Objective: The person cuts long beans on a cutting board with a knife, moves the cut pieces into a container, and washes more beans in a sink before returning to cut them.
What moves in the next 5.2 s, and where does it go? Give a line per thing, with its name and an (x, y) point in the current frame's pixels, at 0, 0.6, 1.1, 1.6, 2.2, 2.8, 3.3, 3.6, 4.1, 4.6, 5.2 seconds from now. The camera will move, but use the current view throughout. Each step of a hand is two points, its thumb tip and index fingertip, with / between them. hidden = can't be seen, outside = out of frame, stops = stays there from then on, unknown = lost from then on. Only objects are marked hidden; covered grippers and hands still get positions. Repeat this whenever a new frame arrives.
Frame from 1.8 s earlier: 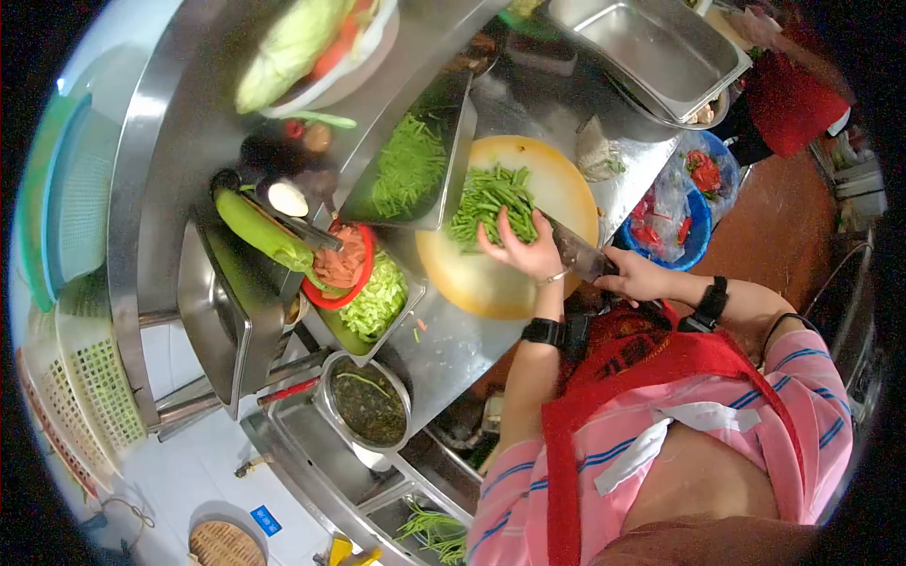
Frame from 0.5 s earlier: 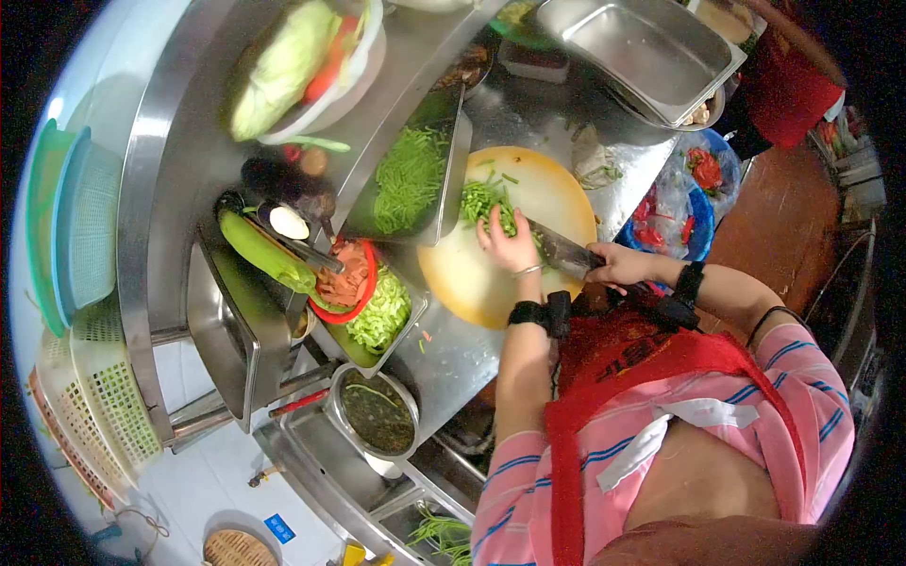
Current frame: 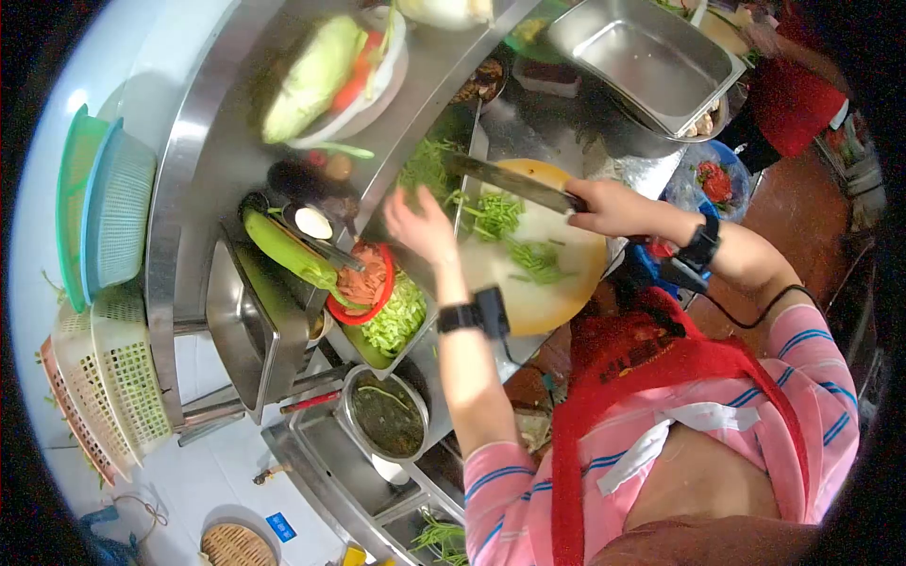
cleaver with dark handle: (517, 183) (556, 220) (583, 241) (541, 232) (551, 188) (554, 219) (575, 237) (586, 245) (529, 220) (559, 225) (517, 231)
pile of cut bean pieces: (495, 216) (529, 243) (533, 244) (482, 204) (425, 188) stops
left hand: (421, 189)/(399, 190) (538, 229)/(509, 216) (558, 248)/(521, 227) (493, 199)/(470, 186) (515, 247)/(484, 231) (528, 244)/(509, 230) (566, 279)/(531, 248) (562, 241)/(524, 232) (464, 177)/(447, 164) (545, 285)/(548, 273) (535, 252)/(528, 249)
right hand: (574, 220)/(574, 199) (615, 240)/(607, 227) (621, 277)/(612, 267) (578, 272)/(568, 258) (602, 220)/(596, 202) (613, 230)/(602, 219) (632, 258)/(620, 241) (628, 278)/(619, 269) (579, 259)/(565, 244) (617, 245)/(601, 224) (557, 210)/(549, 199)

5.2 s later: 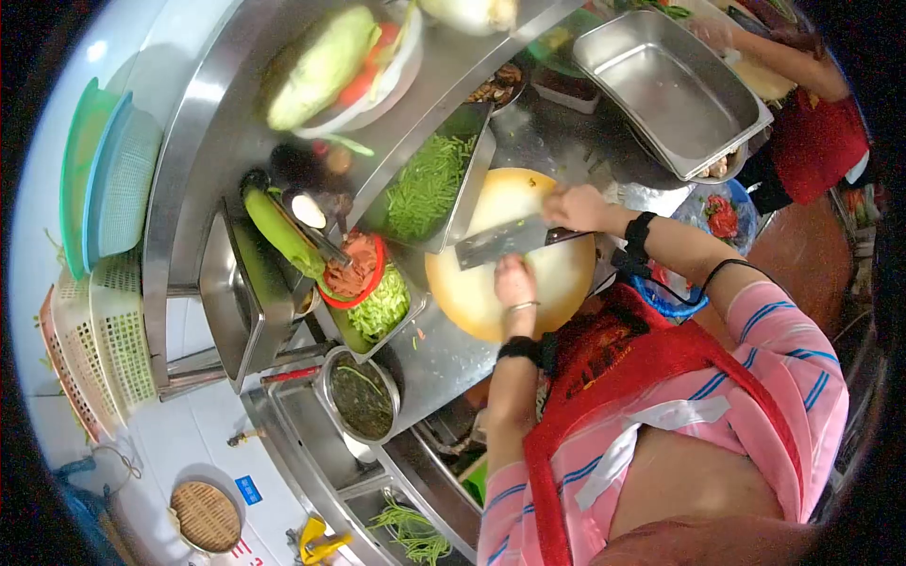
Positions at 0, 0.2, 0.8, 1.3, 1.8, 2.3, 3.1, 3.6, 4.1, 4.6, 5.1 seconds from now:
bunch of long beans: (412, 532) (412, 532) (412, 532) (412, 532) (412, 532) (412, 532) (405, 534) (397, 541) (374, 527) (368, 525) (369, 543)
single long bean: (361, 375) (361, 375) (361, 375) (361, 375) (331, 396) (358, 503) hidden hidden hidden hidden hidden
left hand: (524, 264)/(518, 260) (516, 266)/(509, 263) (450, 367)/(444, 365) (373, 395)/(370, 398) (341, 409)/(344, 405) (396, 519)/(397, 516) (415, 525)/(424, 523) (416, 546)/(405, 543) (449, 530)/(441, 522) (448, 524)/(449, 515) outside/(391, 561)
right hand: (552, 227)/(546, 215) (587, 163)/(581, 151) (450, 167)/(438, 157) (436, 368)/(432, 365) (426, 437)/(423, 433) (364, 510)/(370, 510) (408, 519)/(414, 515) (391, 538)/(396, 534) outside (320, 560)/(324, 559) outside

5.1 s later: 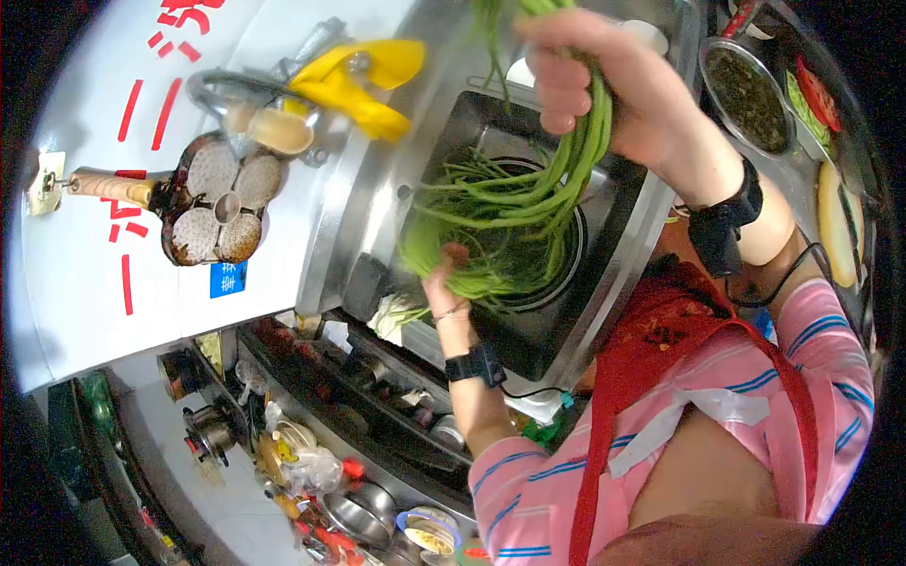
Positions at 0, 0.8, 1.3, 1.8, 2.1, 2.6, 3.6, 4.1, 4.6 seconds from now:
bunch of long beans: (566, 177) (487, 216) (486, 229) (474, 227) (497, 235) (538, 156) hidden (842, 222) (840, 200)
left hand: (446, 260)/(440, 244) (514, 242)/(491, 216) (533, 257)/(515, 238) (529, 277)/(512, 264) (529, 279)/(508, 257) (454, 206)/(397, 201) unknown
right hand: (531, 27)/(565, 55) (458, 159)/(469, 165) (495, 250)/(497, 242) (511, 242)/(502, 225) (536, 258)/(540, 258) (492, 137)/(467, 126) unknown

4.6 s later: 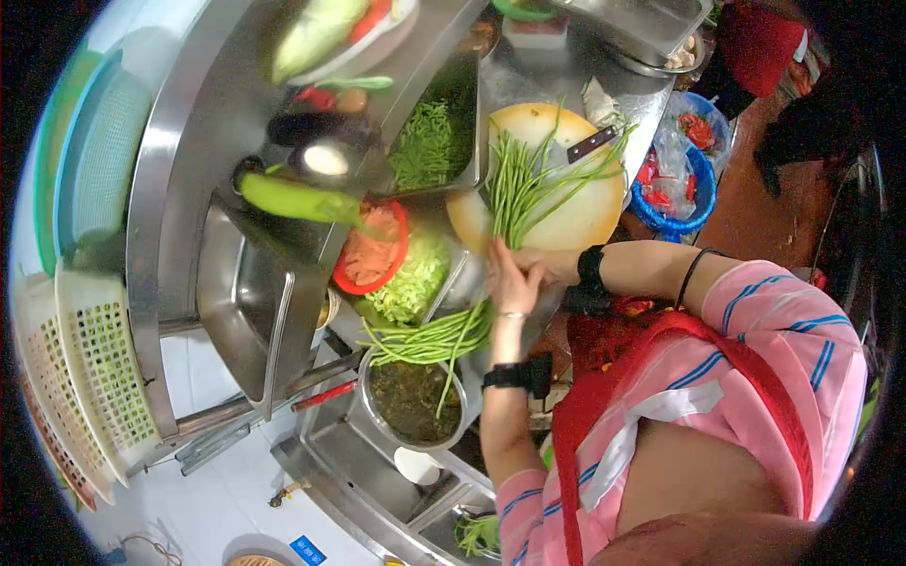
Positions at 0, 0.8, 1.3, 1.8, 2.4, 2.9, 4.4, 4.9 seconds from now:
cleaver with dark handle: (545, 164) (545, 164) (545, 164) (545, 164) (546, 166) (546, 167) (595, 148) (584, 155)
bunch of long beans: (498, 269) (513, 252) (510, 267) (515, 270) (538, 274) (515, 256) (521, 244) (520, 248)
left hand: (537, 263)/(496, 235) (553, 262)/(518, 232) (550, 261)/(508, 235) (540, 249)/(487, 232) (476, 294)/(458, 291) (547, 248)/(503, 225) (541, 220)/(512, 203) (540, 221)/(515, 204)
right hand: (502, 266)/(488, 261) (604, 180)/(591, 167) (606, 77)/(593, 68) outside (519, 182)/(500, 163) (589, 154)/(571, 137) (647, 164)/(651, 154) (639, 184)/(644, 174)

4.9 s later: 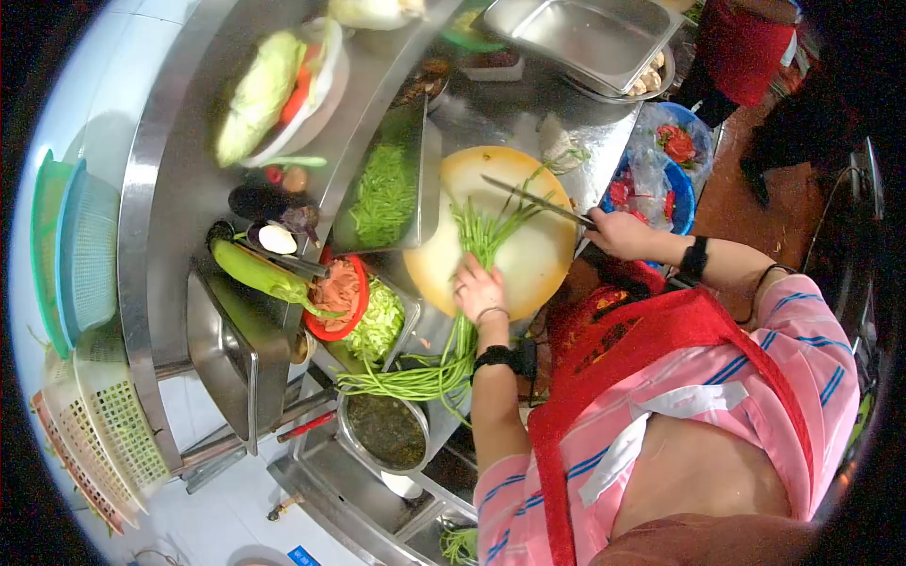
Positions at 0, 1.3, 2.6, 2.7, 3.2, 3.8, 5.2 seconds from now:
cleaver with dark handle: (535, 200) (509, 198) (487, 237) (501, 231) (503, 241) (482, 241) (508, 261)
bunch of long beans: (471, 297) (475, 312) (470, 322) (469, 320) (463, 328) (464, 337) (456, 351)
left hand: (492, 269)/(465, 254) (505, 281)/(485, 260) (500, 277)/(476, 266) (499, 274)/(475, 264) (500, 282)/(467, 266) (497, 291)/(469, 274) (499, 301)/(477, 290)
right hand: (588, 234)/(596, 220) (572, 225)/(575, 207) (554, 258)/(554, 241) (564, 255)/(564, 238) (575, 264)/(571, 244) (554, 258)/(550, 244) (572, 260)/(565, 238)

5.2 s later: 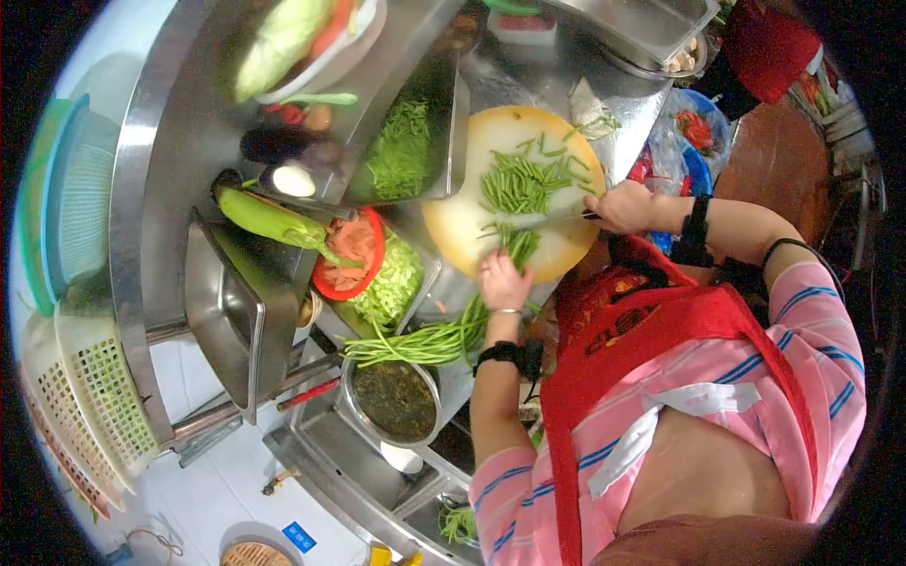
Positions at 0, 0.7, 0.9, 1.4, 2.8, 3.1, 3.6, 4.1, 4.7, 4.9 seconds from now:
cleaver with dark handle: (535, 224) (539, 213) (536, 215) (534, 193) (512, 211) (525, 187) (516, 212) (518, 190) (512, 203) (524, 188)
bunch of long beans: (477, 314) (475, 296) (475, 304) (473, 292) (471, 300) (469, 293) (467, 297) (464, 286) (463, 289) (462, 281)
left hand: (524, 264)/(502, 250) (525, 240)/(486, 226) (525, 258)/(482, 244) (516, 239)/(488, 227) (524, 260)/(483, 241) (520, 251)/(486, 230) (525, 262)/(484, 242) (515, 244)/(477, 224) (508, 242)/(478, 228) (514, 235)/(474, 217)
right hand: (605, 224)/(598, 202) (609, 234)/(612, 215) (608, 238)/(609, 218) (597, 222)/(603, 203) (575, 230)/(573, 212) (585, 219)/(592, 202) (578, 231)/(584, 212) (591, 218)/(596, 198) (572, 222)/(577, 204) (587, 216)/(595, 197)

